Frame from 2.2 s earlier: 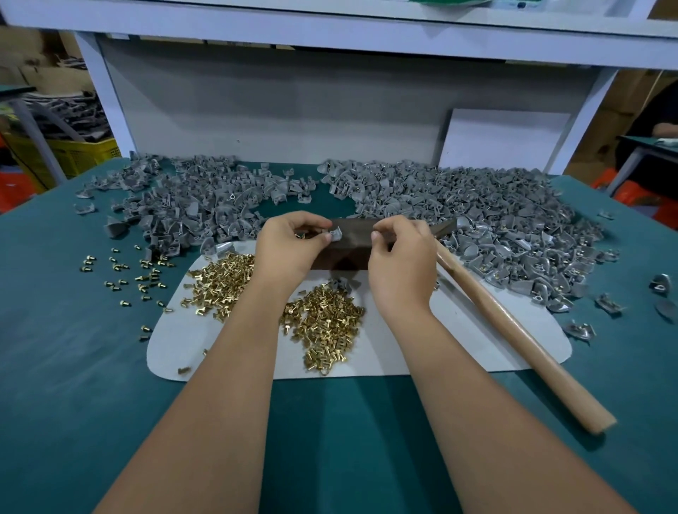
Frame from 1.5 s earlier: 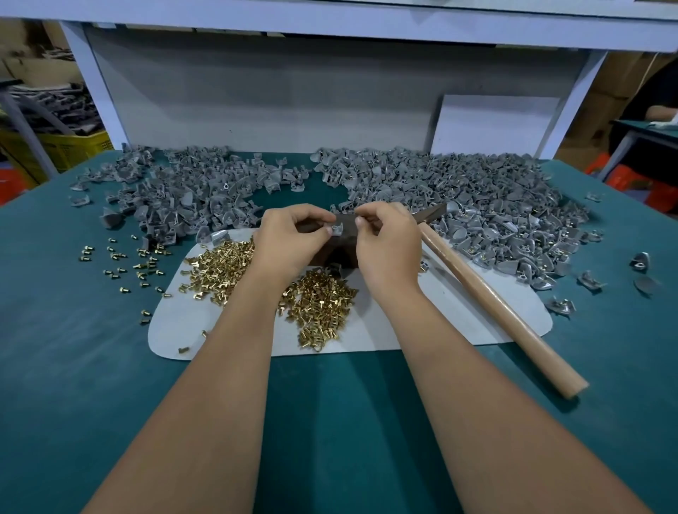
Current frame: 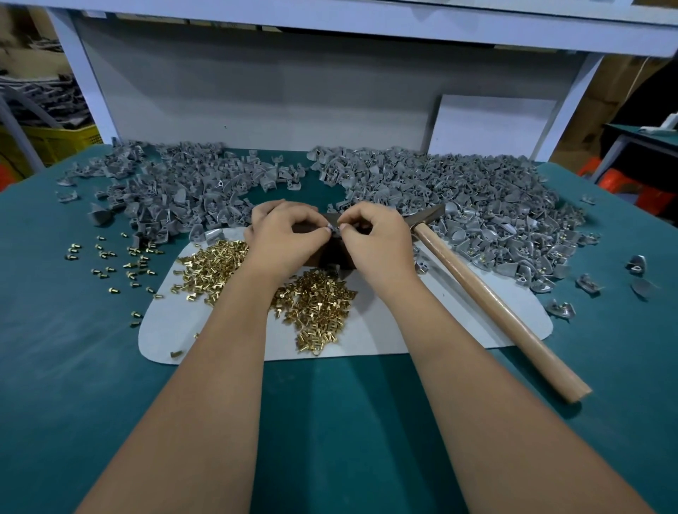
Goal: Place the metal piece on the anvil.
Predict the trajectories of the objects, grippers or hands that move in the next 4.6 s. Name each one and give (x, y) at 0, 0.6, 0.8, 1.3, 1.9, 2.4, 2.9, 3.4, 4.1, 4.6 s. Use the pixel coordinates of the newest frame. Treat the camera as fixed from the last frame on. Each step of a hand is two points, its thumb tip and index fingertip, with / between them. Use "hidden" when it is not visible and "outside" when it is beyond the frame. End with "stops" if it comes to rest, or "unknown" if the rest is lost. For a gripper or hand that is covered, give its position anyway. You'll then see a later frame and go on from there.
right hand: (343, 227)/(334, 224) (337, 221)/(334, 224) (337, 219)/(334, 225) (337, 219)/(335, 225) (336, 221)/(335, 223) (338, 222)/(336, 225) (339, 222)/(334, 224) (361, 210)/(345, 217) (336, 220)/(334, 224) (340, 219)/(336, 226)

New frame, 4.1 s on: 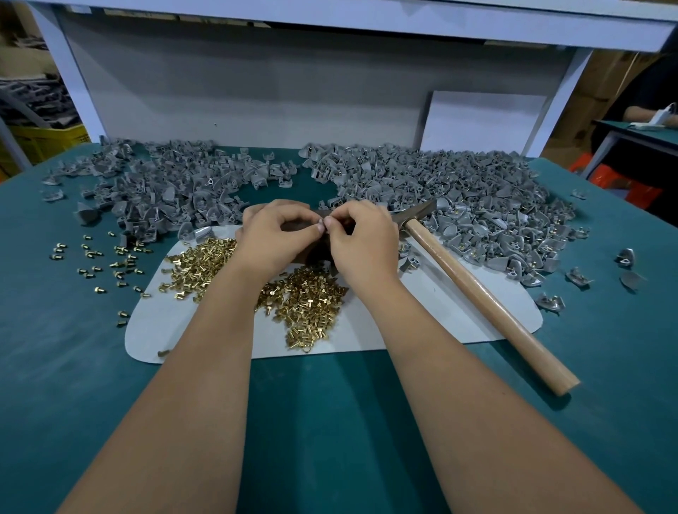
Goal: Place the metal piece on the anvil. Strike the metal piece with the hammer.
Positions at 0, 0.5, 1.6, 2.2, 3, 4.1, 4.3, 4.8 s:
hammer with wooden handle: (472, 288) (472, 288) (472, 288) (472, 288) (434, 235) (427, 251) (424, 255) (427, 249)
right hand: (326, 216)/(325, 220) (330, 215)/(326, 222) (345, 205)/(327, 213) (400, 213)/(391, 204) (407, 229)/(395, 172) (401, 246)/(387, 183) (398, 249)/(382, 189) (404, 243)/(393, 179)

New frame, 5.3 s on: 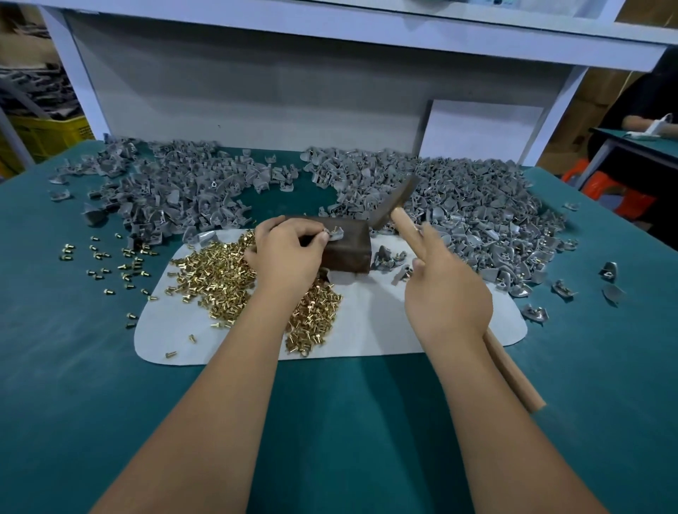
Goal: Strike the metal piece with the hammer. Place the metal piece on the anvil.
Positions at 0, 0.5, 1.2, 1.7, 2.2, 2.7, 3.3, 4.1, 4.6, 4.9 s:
hammer with wooden handle: (445, 281) (455, 302) (455, 302) (455, 302) (455, 302) (455, 286) (431, 283) (428, 277) (431, 286) (432, 285)
left hand: (323, 229)/(325, 225) (326, 230)/(329, 232) (329, 229)/(330, 230) (330, 229)/(332, 231) (328, 230)/(331, 235) (331, 232)/(332, 238) (330, 231)/(333, 238) (330, 232)/(333, 241) (331, 231)/(334, 240) (329, 231)/(333, 236)
right hand: (425, 263)/(425, 220) (335, 231)/(332, 228) (337, 228)/(335, 232) (340, 229)/(336, 234) (382, 215)/(369, 210) (434, 270)/(445, 265) (403, 266)/(383, 198) (403, 271)/(388, 206) (404, 272)/(381, 207) (406, 274)/(380, 207)

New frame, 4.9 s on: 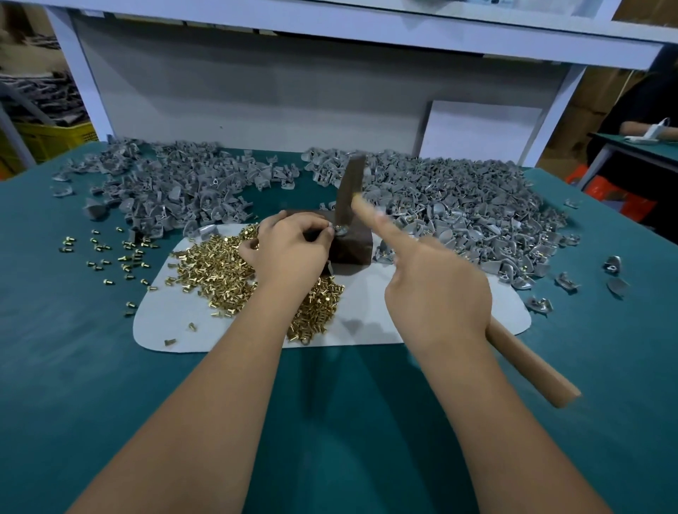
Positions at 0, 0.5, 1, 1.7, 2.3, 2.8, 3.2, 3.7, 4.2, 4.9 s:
hammer with wooden handle: (434, 268) (430, 258) (427, 257) (446, 268) (467, 294) (470, 300) stops
left hand: (330, 223)/(334, 227) (329, 225)/(333, 229) (328, 224)/(331, 227) (329, 224)/(331, 228) (325, 225)/(333, 231) (341, 225)/(349, 232) (331, 221)/(344, 223) (241, 203)/(245, 185) (204, 243)/(222, 229) (305, 205)/(307, 187)
right hand: (408, 262)/(381, 194) (405, 260)/(385, 192) (401, 264)/(383, 188) (424, 260)/(408, 183) (434, 265)/(431, 230) (350, 241)/(338, 228) (385, 223)/(410, 188) (354, 236)/(343, 225) (348, 242)/(334, 236) (295, 281)/(292, 280)

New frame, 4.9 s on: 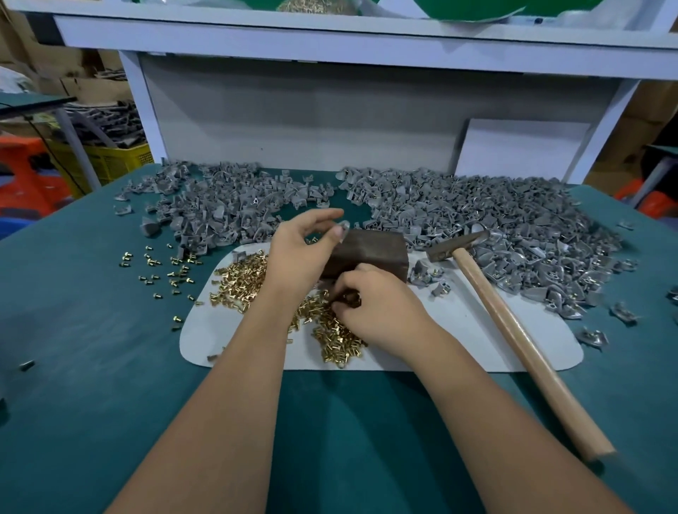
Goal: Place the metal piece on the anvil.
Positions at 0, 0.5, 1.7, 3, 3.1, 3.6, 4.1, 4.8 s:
small grey metal piece: (342, 228) (342, 238) (347, 237) (354, 245) (356, 245) (359, 247) (358, 247) (364, 246)
left hand: (342, 227)/(345, 210) (325, 217)/(324, 216) (347, 236)/(339, 221) (344, 237)/(346, 221) (347, 239)/(349, 231) (355, 244)/(359, 241) stops
right hand: (331, 301)/(327, 301) (347, 286)/(341, 285) (370, 264)/(362, 260) (378, 266)/(365, 256) (379, 265)/(366, 253) (369, 243)/(359, 213) (367, 241)/(350, 213) (379, 238)/(367, 228)

